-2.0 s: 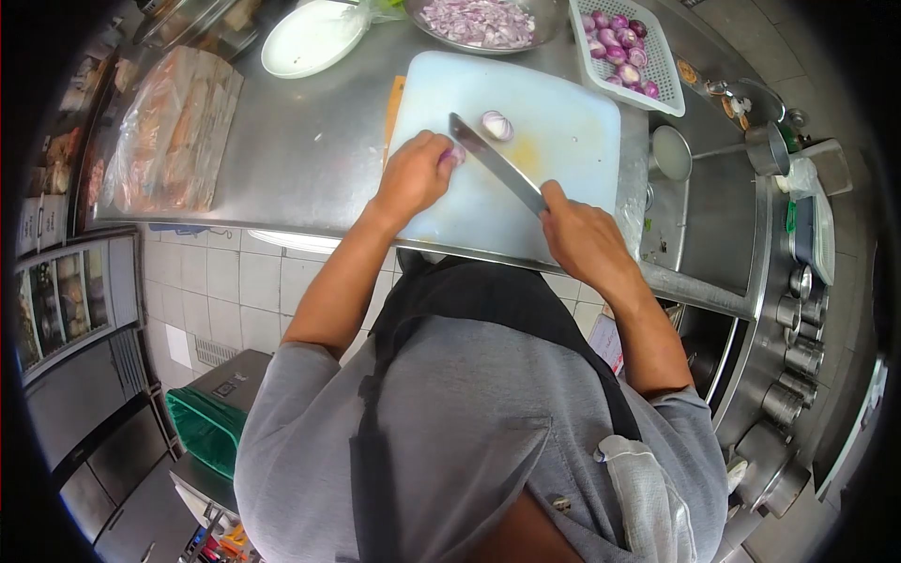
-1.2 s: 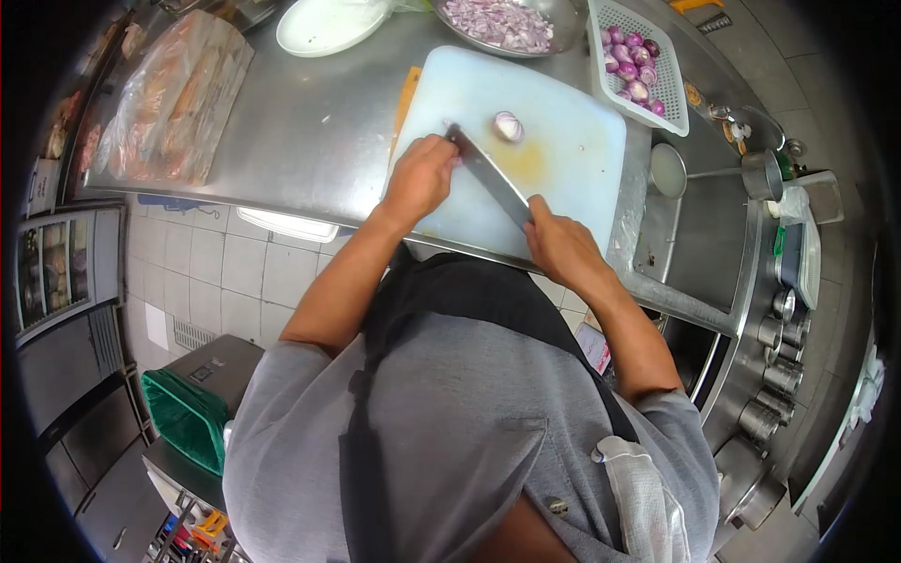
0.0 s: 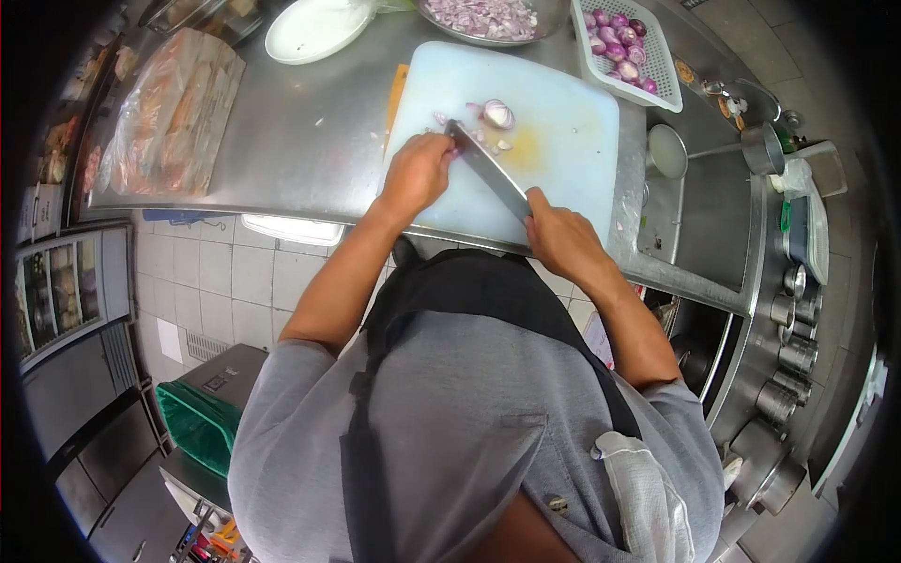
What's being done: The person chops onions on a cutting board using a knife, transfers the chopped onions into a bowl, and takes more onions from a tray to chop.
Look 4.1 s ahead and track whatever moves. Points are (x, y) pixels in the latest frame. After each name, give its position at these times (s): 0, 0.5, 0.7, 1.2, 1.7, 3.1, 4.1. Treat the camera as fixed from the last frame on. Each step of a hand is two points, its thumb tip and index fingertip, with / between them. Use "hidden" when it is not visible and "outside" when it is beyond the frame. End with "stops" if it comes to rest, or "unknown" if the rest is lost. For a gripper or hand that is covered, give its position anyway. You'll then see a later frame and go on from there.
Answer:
steel cleaver: (490, 169) (488, 171) (515, 165) (435, 184) (506, 152) (498, 158) (480, 164)
red onion half: (453, 146) (449, 146) (461, 145) (461, 145) (491, 128) stops
red onion half: (497, 114) (497, 114) (497, 114) (516, 112) (422, 144) (435, 142) (438, 146)
left hand: (450, 154)/(452, 145) (446, 153)/(447, 149) (441, 142)/(437, 132) (509, 123)/(521, 115) (435, 160)/(422, 126) (441, 150)/(438, 133) (434, 145)/(434, 139)
right hand: (531, 220)/(537, 209) (527, 220)/(532, 207) (561, 223)/(564, 210) (489, 228)/(483, 209) (552, 211)/(555, 204) (550, 206)/(550, 195) (530, 210)/(535, 199)

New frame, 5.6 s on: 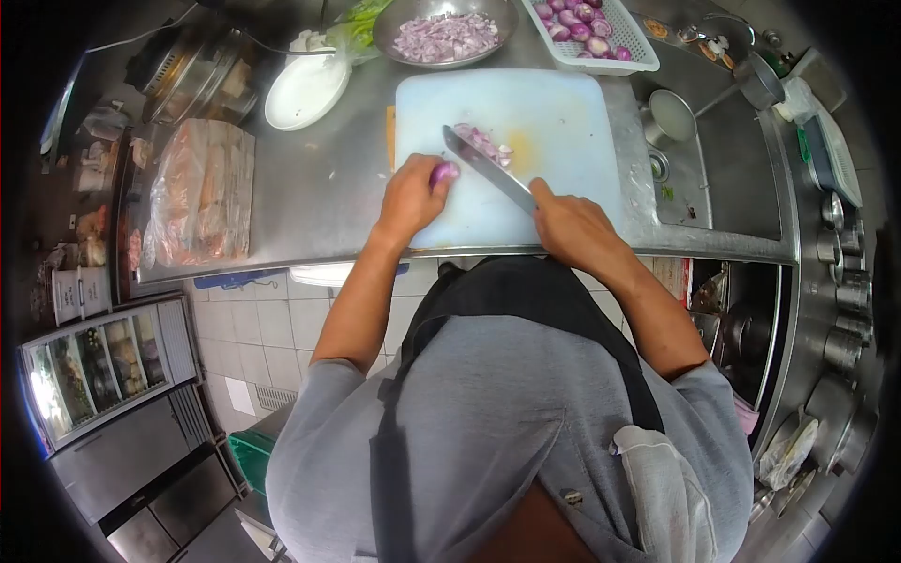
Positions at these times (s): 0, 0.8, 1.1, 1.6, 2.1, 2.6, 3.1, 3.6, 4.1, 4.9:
steel cleaver: (489, 167) (467, 172) (467, 184) (465, 190) (482, 173) (469, 188) (486, 181) (489, 187) (509, 116) (537, 181)
red onion half: (484, 144) (484, 144) (484, 144) (484, 144) (484, 144) (484, 144) (484, 144) (484, 144) (484, 144) (504, 158)
red onion half: (443, 173) (444, 179) (441, 181) (436, 183) (446, 177) (445, 186) (460, 161) (460, 161) (460, 161) (493, 160)
left hand: (450, 177)/(444, 165) (439, 177)/(438, 174) (437, 179)/(434, 175) (433, 185)/(432, 182) (440, 188)/(438, 170) (444, 190)/(440, 182) (430, 183)/(423, 174) (476, 135)/(435, 98) (478, 175)/(433, 108) (514, 178)/(497, 129)
right hand: (549, 213)/(543, 200) (529, 209)/(526, 200) (523, 216)/(521, 206) (519, 222)/(520, 210) (538, 214)/(540, 196) (524, 223)/(523, 212) (554, 211)/(546, 197) (575, 186)/(553, 178) (555, 163)/(545, 146) (536, 228)/(541, 228)

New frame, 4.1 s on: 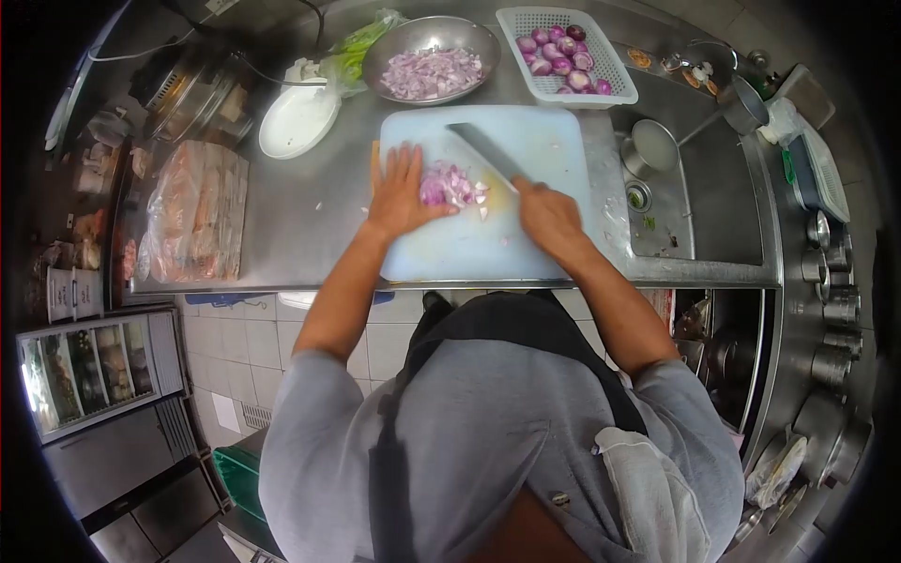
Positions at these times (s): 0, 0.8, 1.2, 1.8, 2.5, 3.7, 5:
steel cleaver: (484, 155) (509, 218) (448, 191) (535, 132) (545, 182) (464, 189) (464, 199)
red onion half: (455, 186) (479, 194) (440, 165) hidden hidden hidden hidden
red onion half: (438, 190) (467, 197) (431, 170) hidden hidden hidden hidden
peeled red onion: hidden hidden (577, 79) (577, 79) (572, 85) (399, 197) (411, 201)
left hand: (454, 211)/(413, 145) (486, 216)/(473, 167) (452, 167)/(434, 146) (447, 62)/(438, 46) (577, 87)/(593, 81) (406, 213)/(392, 187) (411, 203)/(409, 193)
right hand: (527, 201)/(518, 184) (507, 264)/(513, 263) (441, 231)/(444, 227) (554, 195)/(563, 179) (584, 246)/(582, 234) (510, 226)/(517, 215) (516, 230)/(517, 217)

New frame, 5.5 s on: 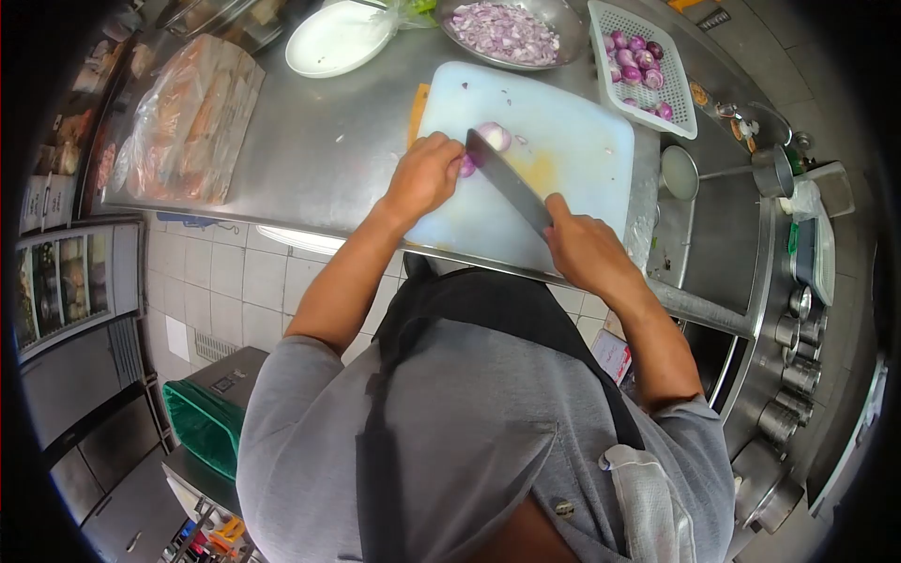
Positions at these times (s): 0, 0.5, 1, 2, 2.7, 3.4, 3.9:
steel cleaver: (508, 180) (494, 192) (493, 192) (516, 183) (497, 178) (492, 187) (518, 189)
left hand: (459, 161)/(460, 154) (451, 163)/(456, 159) (448, 166)/(453, 160) (472, 175)/(472, 168) (465, 180)/(465, 172) (457, 186)/(459, 180) (460, 188)/(465, 172)
right hand: (553, 229)/(559, 220) (526, 243)/(536, 231) (529, 245)/(539, 229) (551, 237)/(558, 227) (543, 231)/(550, 218) (537, 240)/(542, 226) (560, 242)/(569, 229)

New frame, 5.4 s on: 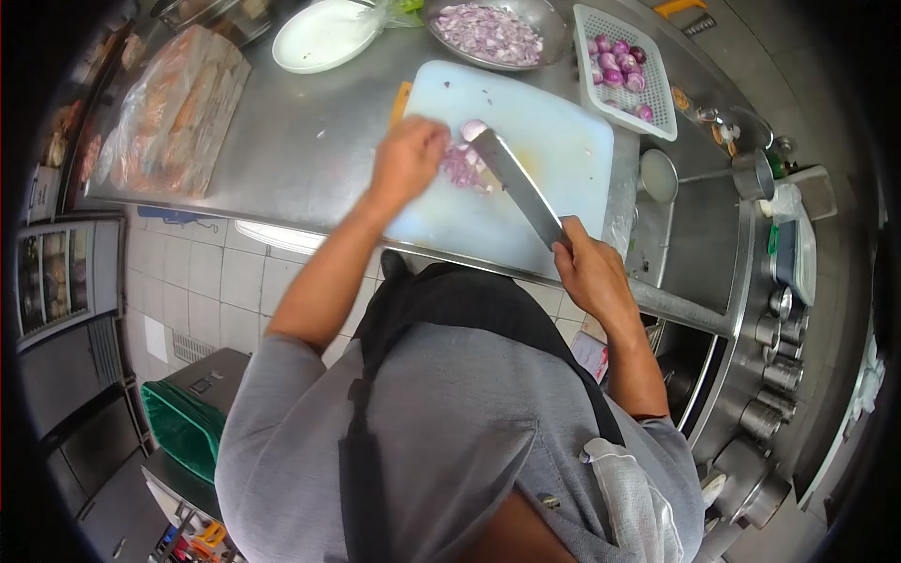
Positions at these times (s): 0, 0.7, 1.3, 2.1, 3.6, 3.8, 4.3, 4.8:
steel cleaver: (520, 187) (444, 192) (492, 178) (474, 174) (502, 195) (501, 194) (481, 174) (476, 180)
peeled red onion: (463, 166) (463, 166) (491, 155) stops
red onion half: (473, 131) (527, 75) (428, 177) (438, 164) (444, 161) (445, 162) (447, 159) (439, 163)
left hand: (442, 139)/(445, 129) (537, 88)/(535, 68) (424, 195)/(421, 175) (433, 161)/(435, 155) (445, 173)/(448, 156) (442, 171)/(443, 156) (443, 163)/(443, 153) (439, 168)/(439, 163)
right hand: (559, 247)/(564, 231) (494, 229)/(487, 214) (538, 238)/(536, 225) (518, 230)/(524, 220) (538, 246)/(546, 233) (536, 245)/(544, 233) (526, 225)/(527, 210) (517, 227)/(523, 214)

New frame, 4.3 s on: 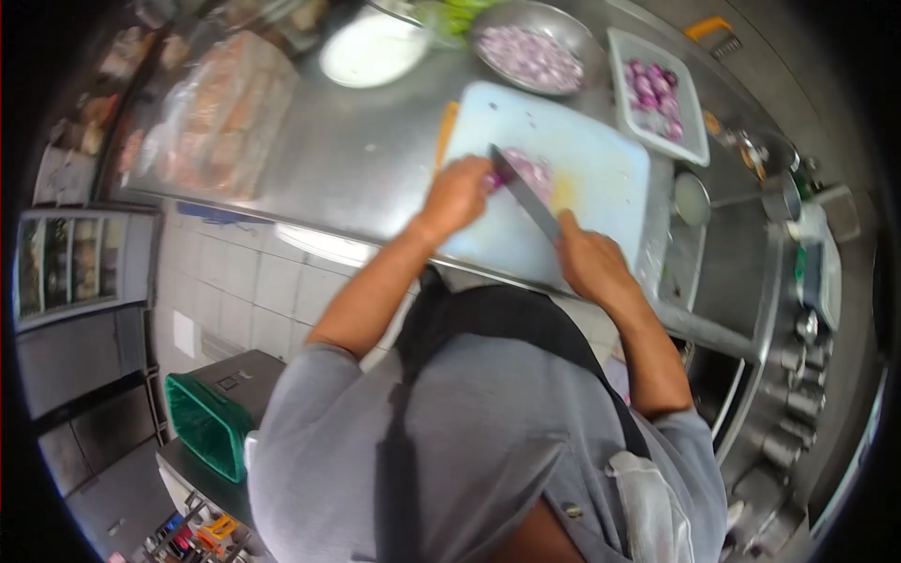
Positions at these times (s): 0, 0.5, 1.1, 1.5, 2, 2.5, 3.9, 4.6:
steel cleaver: (527, 194) (522, 199) (509, 205) (527, 202) (522, 205) (521, 211) (573, 135) (560, 210)
peeled red onion: (531, 173) (531, 173) (531, 173) (531, 173) (531, 173) (531, 173) (531, 173) (537, 194)
red onion half: (493, 179) (486, 182) (482, 187) (485, 185) (497, 190) (495, 191) (493, 185) (521, 198)
left hand: (489, 182)/(490, 173) (486, 187)/(486, 182) (480, 189)/(480, 186) (477, 186)/(483, 178) (493, 196)/(495, 187) (492, 197)/(494, 190) (524, 141)/(502, 90) (519, 230)/(551, 173)
right hand: (568, 244)/(568, 230) (560, 246)/(565, 233) (548, 250)/(556, 239) (561, 253)/(571, 242) (561, 257)/(565, 249) (552, 263)/(557, 252) (611, 183)/(596, 169) (560, 274)/(567, 258)

